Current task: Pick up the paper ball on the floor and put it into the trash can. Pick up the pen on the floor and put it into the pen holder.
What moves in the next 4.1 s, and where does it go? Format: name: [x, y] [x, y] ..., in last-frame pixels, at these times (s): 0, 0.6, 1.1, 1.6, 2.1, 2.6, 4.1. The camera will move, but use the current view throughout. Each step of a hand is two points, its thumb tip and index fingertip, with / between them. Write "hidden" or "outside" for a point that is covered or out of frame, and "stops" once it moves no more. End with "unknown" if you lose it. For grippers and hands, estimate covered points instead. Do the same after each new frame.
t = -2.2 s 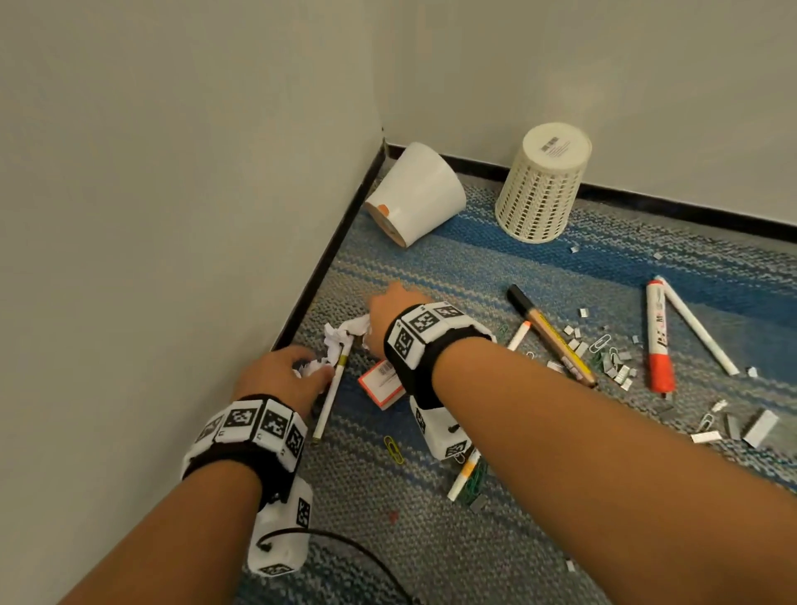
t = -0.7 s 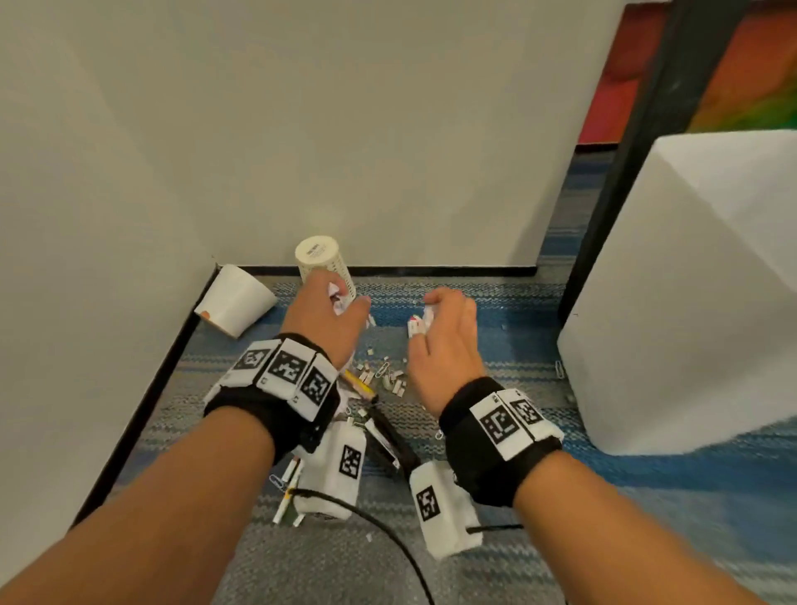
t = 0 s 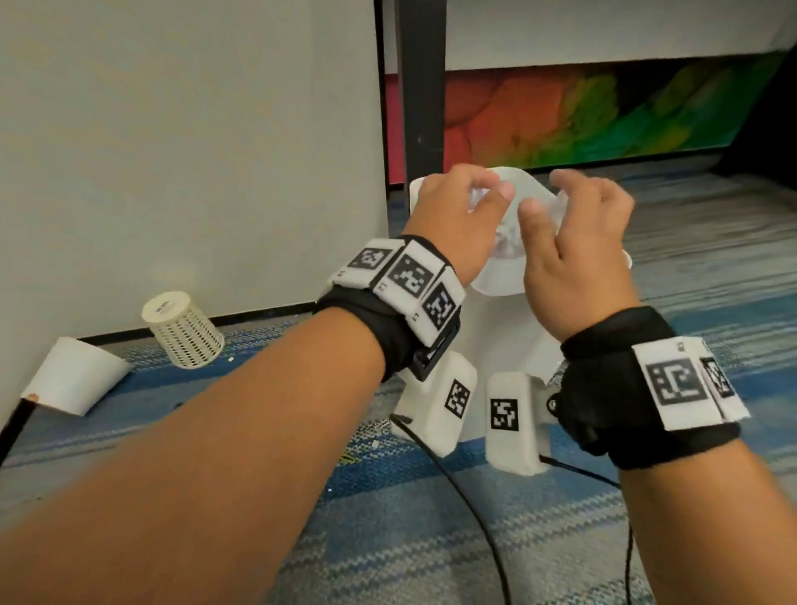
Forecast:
cream perforated pen holder: [183, 329] [183, 329] [183, 329] [187, 327] [195, 330] [274, 356] [274, 585]
white pen with yellow end: [155, 561] [155, 561] [155, 561] [155, 561] [155, 561] hidden [179, 502]
left hand: [501, 180]/[498, 179] [480, 157]/[497, 152] [277, 307]/[290, 294] [185, 342]/[172, 308] [204, 315]/[169, 298] [235, 375]/[235, 380] [169, 535]/[159, 533]
right hand: [530, 204]/[551, 176] [544, 182]/[519, 174] [306, 311]/[299, 278] [280, 396]/[282, 357] [281, 401]/[280, 371] [252, 361]/[289, 343] [337, 431]/[329, 424]

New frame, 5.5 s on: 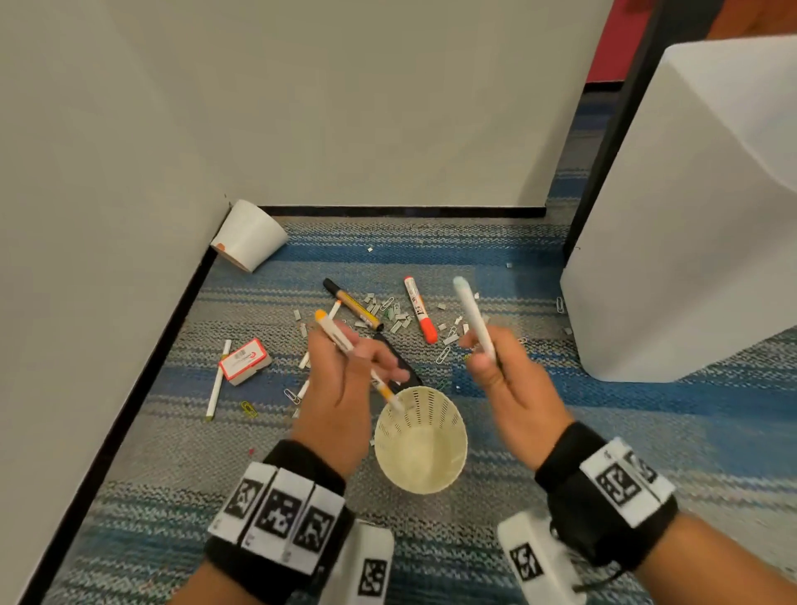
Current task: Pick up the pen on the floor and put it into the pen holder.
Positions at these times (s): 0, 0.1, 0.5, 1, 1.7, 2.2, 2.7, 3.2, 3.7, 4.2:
white pen with pale blue end: [474, 318] [502, 347] [462, 405] [421, 466] stops
white pen with yellow end: [356, 358] [372, 370] [385, 411] [400, 460] stops
white pen with brown end: [304, 388] [304, 388] [304, 388] [304, 388] [333, 348] [320, 331] [323, 355] [410, 434] [408, 424] [408, 424]
red and white marker: [420, 309] [420, 309] [420, 309] [420, 309] [407, 300] [471, 306] [457, 351] [422, 434] [427, 440] [427, 440]
white pen with orange end: [321, 332] [321, 332] [321, 332] [321, 332] [321, 332] [321, 332] [321, 332] [321, 332] [327, 324] [336, 319]
left hand: [368, 334]/[368, 340] [395, 365]/[402, 352] [420, 421]/[416, 393] [329, 353]/[321, 341] [327, 362]/[319, 360] [323, 353]/[308, 305] [333, 354]/[309, 312] [399, 404]/[404, 393] [323, 336]/[318, 331] [331, 334]/[326, 331]
right hand: [474, 350]/[459, 352] [459, 378]/[448, 382] [414, 430]/[400, 403] [428, 309]/[432, 306] [415, 321]/[410, 294] [452, 334]/[469, 240] [439, 380]/[474, 290] [423, 405]/[404, 371] [435, 364]/[415, 363] [408, 335]/[398, 338]

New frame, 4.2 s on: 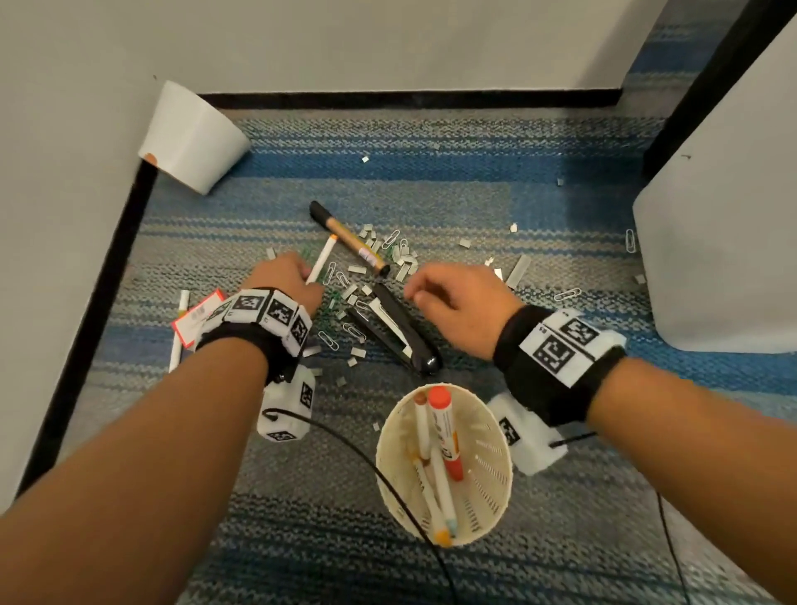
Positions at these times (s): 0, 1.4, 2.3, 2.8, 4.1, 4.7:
white pen with orange end: [321, 259] [148, 325] [127, 280] [403, 440] hidden hidden
white pen with green band: [178, 332] [178, 332] [149, 263] [421, 429] hidden hidden
gold marker with black cap: [349, 238] [476, 224] [533, 360] [481, 532] hidden hidden
left hand: [315, 282]/[309, 277] [183, 349]/[164, 367] [179, 306]/[193, 313] [455, 457]/[442, 400] unknown
right hand: [418, 291]/[405, 294] [446, 223]/[477, 250] [524, 262]/[548, 225] [469, 464]/[436, 388] unknown

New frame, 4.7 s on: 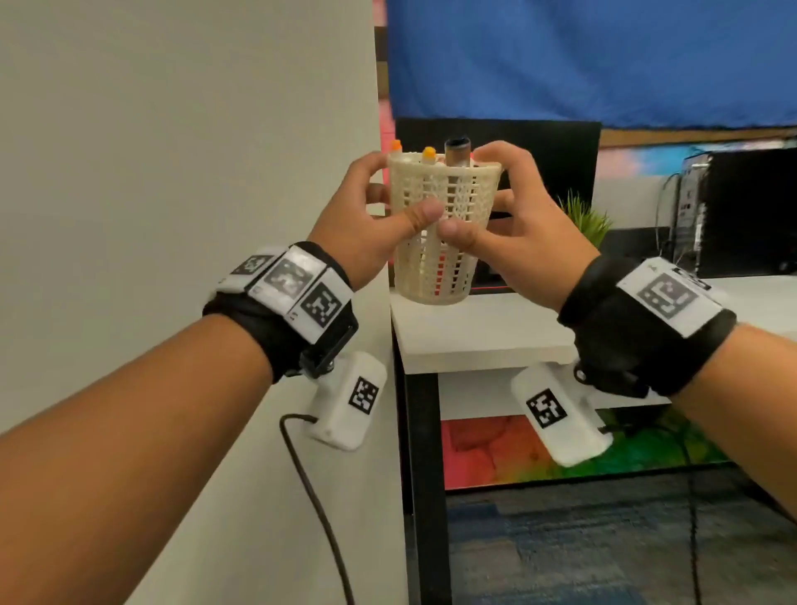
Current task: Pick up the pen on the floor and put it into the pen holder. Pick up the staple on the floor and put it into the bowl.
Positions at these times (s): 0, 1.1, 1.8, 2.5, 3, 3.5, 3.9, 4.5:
cream perforated pen holder: [440, 227] [420, 289] hidden hidden hidden hidden hidden hidden
left hand: [442, 198]/[410, 158] [387, 278]/[388, 244] outside outside outside outside outside outside
right hand: [436, 221]/[467, 158] [421, 249]/[446, 222] outside/[252, 602] outside outside outside outside outside

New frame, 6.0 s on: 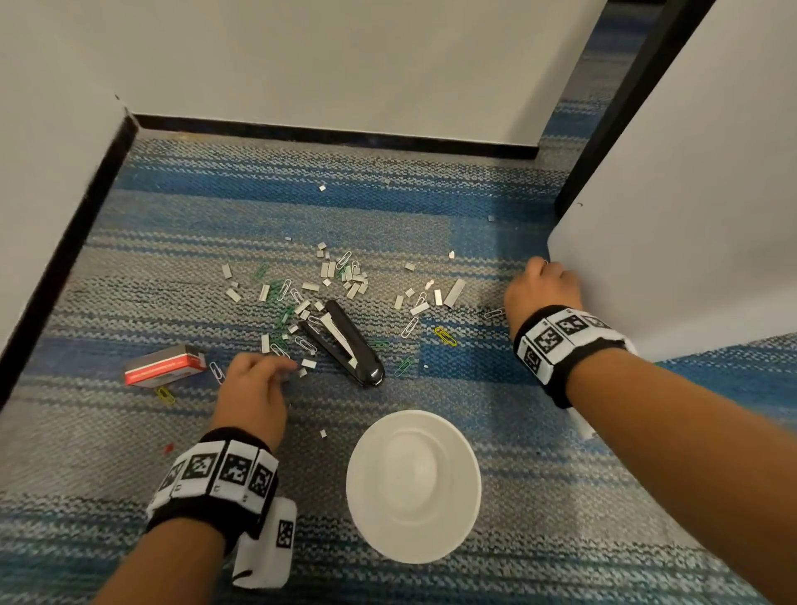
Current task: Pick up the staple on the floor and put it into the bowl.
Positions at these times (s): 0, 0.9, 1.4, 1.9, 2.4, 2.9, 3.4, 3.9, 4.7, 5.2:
long silver staple strip: [455, 293] [452, 297] [449, 297] [444, 329] [430, 336] [430, 336] [457, 310] [437, 426] [405, 471] [405, 471]
bunch of short staple strips: hidden [261, 364] [266, 371] hidden hidden hidden hidden [367, 470] [420, 474] [420, 474]
left hand: [267, 377]/[288, 365] [259, 372]/[257, 367] [271, 374]/[268, 358] [254, 375]/[252, 388] [284, 382]/[280, 383] [288, 356]/[289, 367] [295, 351]/[298, 372] [372, 449]/[386, 445] [322, 415]/[325, 399] [320, 420]/[336, 405]
right hand: [523, 294]/[527, 285] [444, 280]/[468, 289] [456, 303]/[453, 298] [442, 319]/[461, 305] [447, 308]/[451, 315] [436, 301]/[436, 314] [456, 295]/[452, 308] [423, 403]/[415, 420] [436, 329]/[433, 318] [445, 326]/[437, 325]

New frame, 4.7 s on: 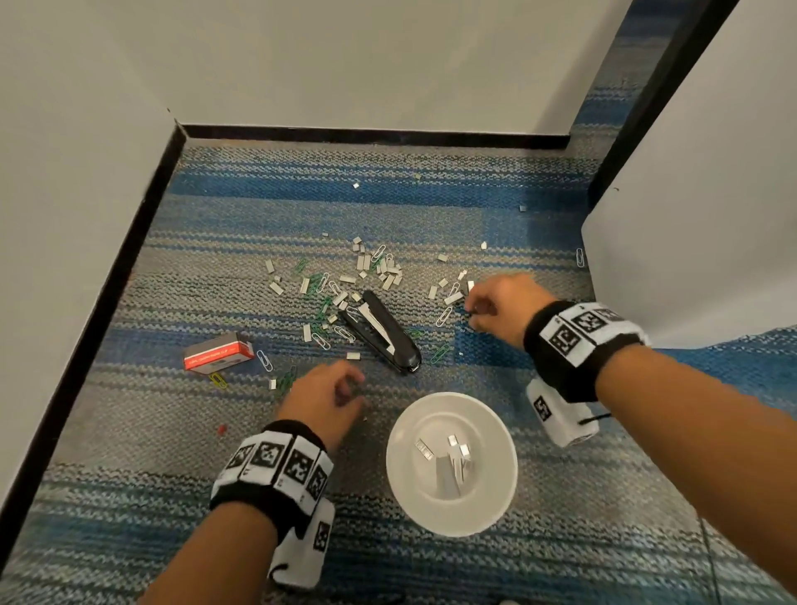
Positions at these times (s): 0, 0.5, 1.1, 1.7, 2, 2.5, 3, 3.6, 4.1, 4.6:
small silver staple pieces: [453, 298] [453, 298] [452, 300] [463, 282] [462, 279] [459, 274] [442, 257] [442, 259] [433, 292] [439, 262]
left hand: [363, 399]/[366, 383] [360, 404]/[376, 390] [303, 387]/[284, 368] [277, 382]/[277, 386] [269, 391]/[265, 385] [258, 403]/[261, 392] [293, 398]/[286, 399] [355, 354]/[351, 338] [327, 348]/[337, 358] [356, 348]/[345, 342]
right hand: [471, 317]/[467, 307] [479, 315]/[470, 314] [473, 308]/[459, 306] [468, 282]/[473, 280] [478, 274]/[481, 269] [460, 278]/[465, 278] [443, 258]/[470, 265] [443, 274]/[453, 274] [428, 300]/[434, 285] [435, 290]/[443, 282]

